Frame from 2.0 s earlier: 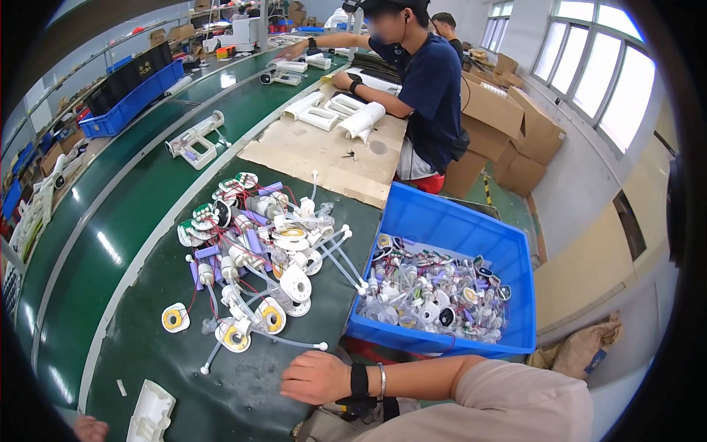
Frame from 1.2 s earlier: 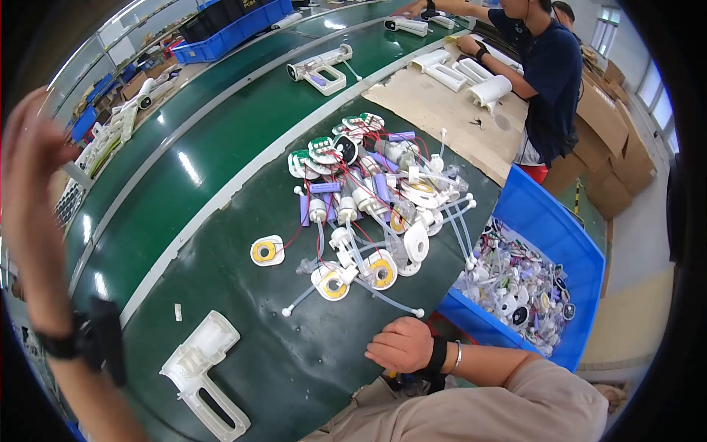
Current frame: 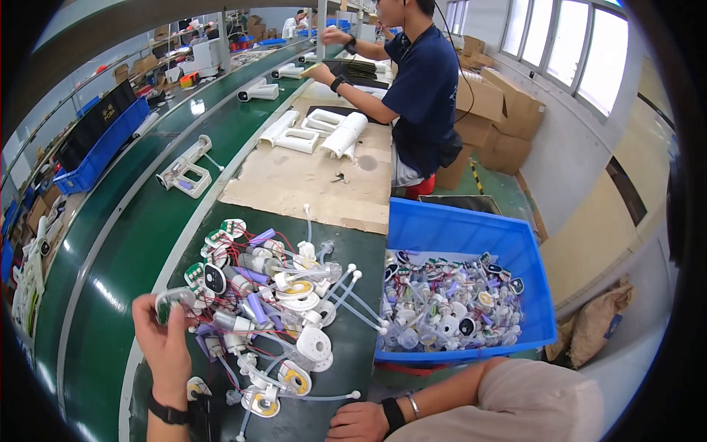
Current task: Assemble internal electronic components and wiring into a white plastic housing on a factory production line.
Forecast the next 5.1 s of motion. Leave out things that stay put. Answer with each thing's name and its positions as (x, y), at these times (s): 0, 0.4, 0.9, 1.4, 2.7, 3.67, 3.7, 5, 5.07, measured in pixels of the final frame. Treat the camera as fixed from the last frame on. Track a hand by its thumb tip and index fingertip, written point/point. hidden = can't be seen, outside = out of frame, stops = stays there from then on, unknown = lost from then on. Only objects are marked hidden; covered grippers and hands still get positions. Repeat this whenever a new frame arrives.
wired motor, circuit board, battery and tube assembly: (221, 318) (229, 327) (234, 329) (227, 321) (208, 312) (222, 415) (222, 420) outside outside
left hand: (174, 305)/(165, 300) (156, 316)/(157, 316) (161, 323)/(161, 311) (174, 291)/(176, 279) (156, 321)/(155, 307) (108, 421)/(107, 393) (112, 426)/(110, 400) (140, 440)/(146, 423) outside/(150, 434)
right hand: outside outside/(332, 441) outside (298, 344)/(297, 334) (220, 310)/(214, 315) (254, 437)/(228, 399) (253, 440)/(227, 404) outside outside

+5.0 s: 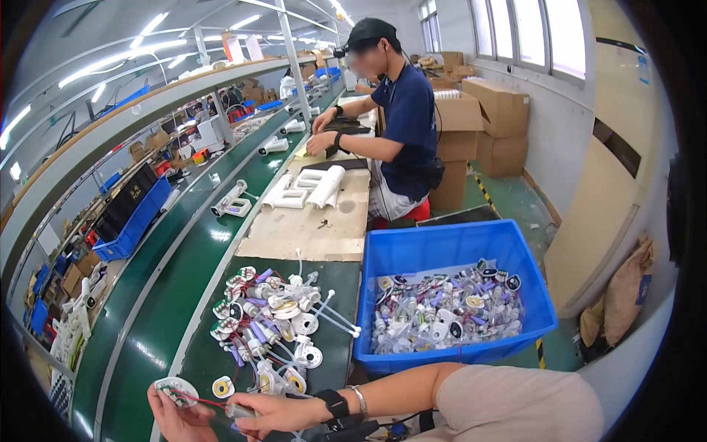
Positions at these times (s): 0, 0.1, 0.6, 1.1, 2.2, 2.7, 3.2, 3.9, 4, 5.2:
wired motor, circuit board, battery and tube assembly: (224, 409) (226, 411) (225, 401) (183, 401) (261, 407) outside outside outside outside outside
left hand: (158, 391)/(166, 384) (169, 396)/(167, 387) (153, 395)/(159, 387) (150, 400)/(152, 392) unknown
right hand: (234, 425)/(229, 423) (236, 427)/(231, 424) (232, 419)/(228, 409) (228, 435)/(228, 436) outside/(180, 416) outside unknown

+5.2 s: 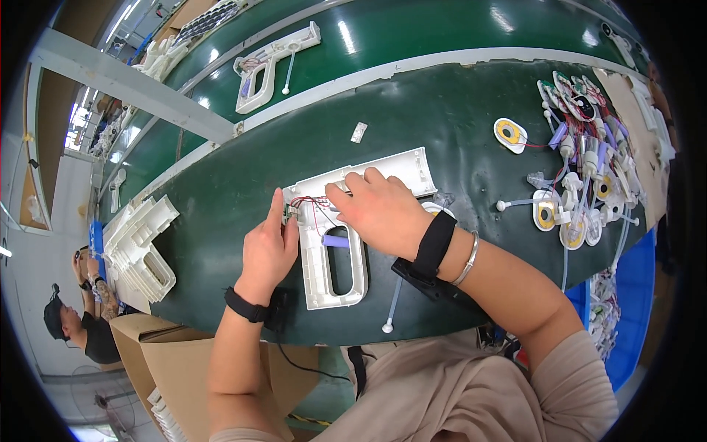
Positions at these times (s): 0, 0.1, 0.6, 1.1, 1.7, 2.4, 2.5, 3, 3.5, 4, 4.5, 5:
white plastic gun-shaped housing half: (335, 219) (335, 219) (335, 219) (335, 219) (335, 219) (335, 219) (335, 219) (335, 219) (335, 219) (335, 219) (335, 219) (377, 234)
wired motor, circuit board, battery and tube assembly: (331, 206) (332, 205) (369, 211) (319, 228) (342, 233) (332, 237) (346, 240) (386, 225) (421, 203) (424, 202) (412, 206) (396, 203)
left hand: (292, 222)/(277, 190) (293, 223)/(279, 190) (303, 241)/(287, 213) (312, 264)/(305, 239) (319, 274)/(318, 252) (304, 275)/(303, 245) (314, 267)/(318, 239) (375, 264)/(382, 238) (426, 250)/(423, 242) (420, 220)/(416, 212) (407, 225)/(409, 199) (368, 249)/(347, 194)
right hand: (349, 216)/(342, 193) (351, 216)/(344, 195) (335, 255)/(331, 242) (331, 226)/(321, 220) (329, 238)/(331, 232) (301, 246)/(302, 243) (325, 241)/(322, 235) (441, 264)/(453, 219) (462, 192)/(465, 178) (453, 190)/(455, 183) (429, 211)/(439, 179) (456, 173)/(474, 174)

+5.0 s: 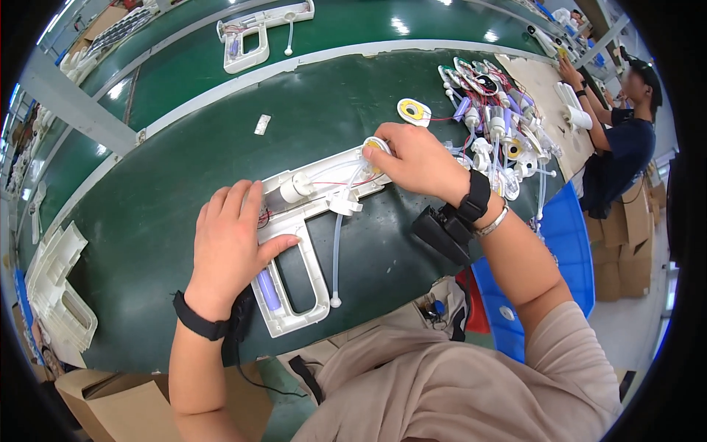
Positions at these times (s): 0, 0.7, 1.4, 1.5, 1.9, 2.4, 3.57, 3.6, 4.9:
wired motor, circuit board, battery and tube assembly: (309, 190) (304, 199) (336, 180) (341, 179) (329, 186) (322, 195) (301, 206) (305, 203) (303, 186)
left hand: (287, 242)/(258, 185) (287, 252)/(253, 197) (333, 199)/(327, 191) (336, 198)/(326, 193) (317, 195)/(312, 194) (299, 193)/(300, 179) (276, 223)/(271, 173) (284, 222)/(281, 173) (296, 221)/(278, 162)
right hand: (368, 150)/(385, 150) (361, 163)/(381, 160) (374, 170)/(352, 155) (378, 168)/(356, 157) (367, 183)/(349, 171) (373, 221)/(349, 200) (333, 216)/(325, 194) (336, 219)/(330, 202) (343, 208)/(330, 205)

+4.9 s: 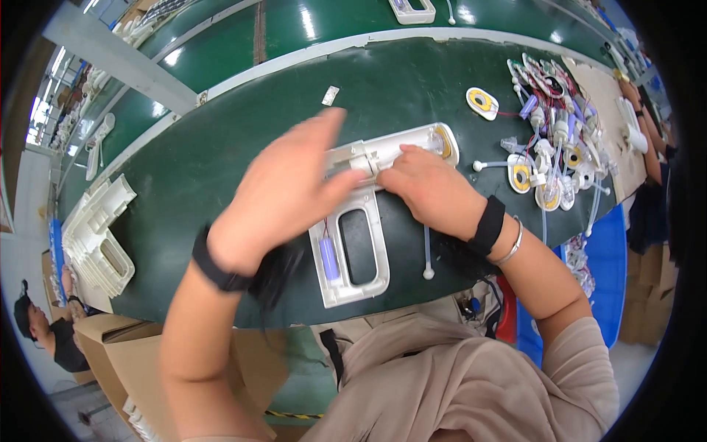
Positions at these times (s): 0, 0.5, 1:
white plastic gun-shaped housing half: (359, 190) (309, 115) (282, 6)
wired motor, circuit board, battery and tube assembly: (362, 164) (314, 106) outside
left hand: (352, 197)/(340, 137) (298, 192)/(250, 140) (282, 34)/(254, 17)
right hand: (400, 190)/(387, 186) (413, 210)/(411, 183) (414, 214)/(411, 196)

